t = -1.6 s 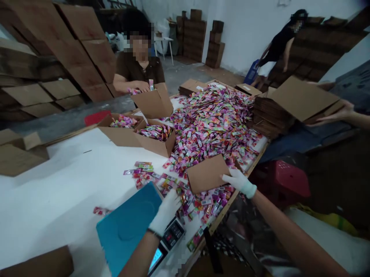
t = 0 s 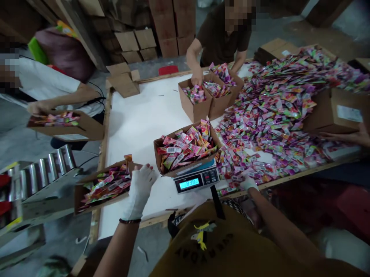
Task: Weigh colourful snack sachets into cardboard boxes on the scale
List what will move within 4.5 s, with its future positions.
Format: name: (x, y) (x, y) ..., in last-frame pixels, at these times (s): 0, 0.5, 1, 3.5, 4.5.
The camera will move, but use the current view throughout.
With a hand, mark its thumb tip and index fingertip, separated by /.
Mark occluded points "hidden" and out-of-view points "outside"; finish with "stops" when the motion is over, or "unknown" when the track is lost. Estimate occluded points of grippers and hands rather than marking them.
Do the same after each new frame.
open cardboard box of sachets: (106, 187) (106, 180) (105, 174) stops

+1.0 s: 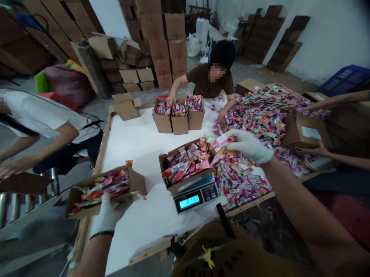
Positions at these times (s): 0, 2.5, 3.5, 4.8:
open cardboard box of sachets: (187, 163) (187, 163) (187, 163) (163, 181)
left hand: (111, 191)/(123, 191) (156, 215)/(158, 216) (149, 184)/(149, 184) (134, 191)/(136, 190)
right hand: (224, 146)/(223, 142) (206, 142)/(202, 134) (261, 139)/(262, 136) (180, 166)/(178, 160)

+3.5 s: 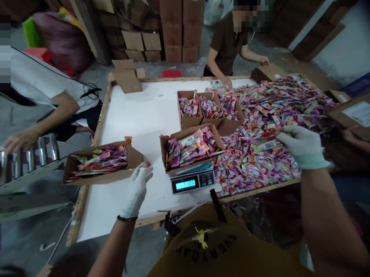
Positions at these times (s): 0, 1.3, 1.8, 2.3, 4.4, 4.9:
open cardboard box of sachets: (191, 148) (161, 164) (146, 165) (112, 167) (110, 163) (110, 163)
open cardboard box of sachets: (231, 112) (231, 112) (231, 112) (231, 112) (253, 142) (232, 143)
left hand: (146, 164)/(147, 164) (130, 169)/(133, 168) (113, 173)/(115, 170) (87, 166)/(83, 163) (227, 126)/(226, 129) unknown
right hand: (274, 134)/(275, 131) (181, 151)/(180, 145) (196, 157)/(194, 161) (188, 160)/(185, 162) (271, 160)/(270, 160) unknown

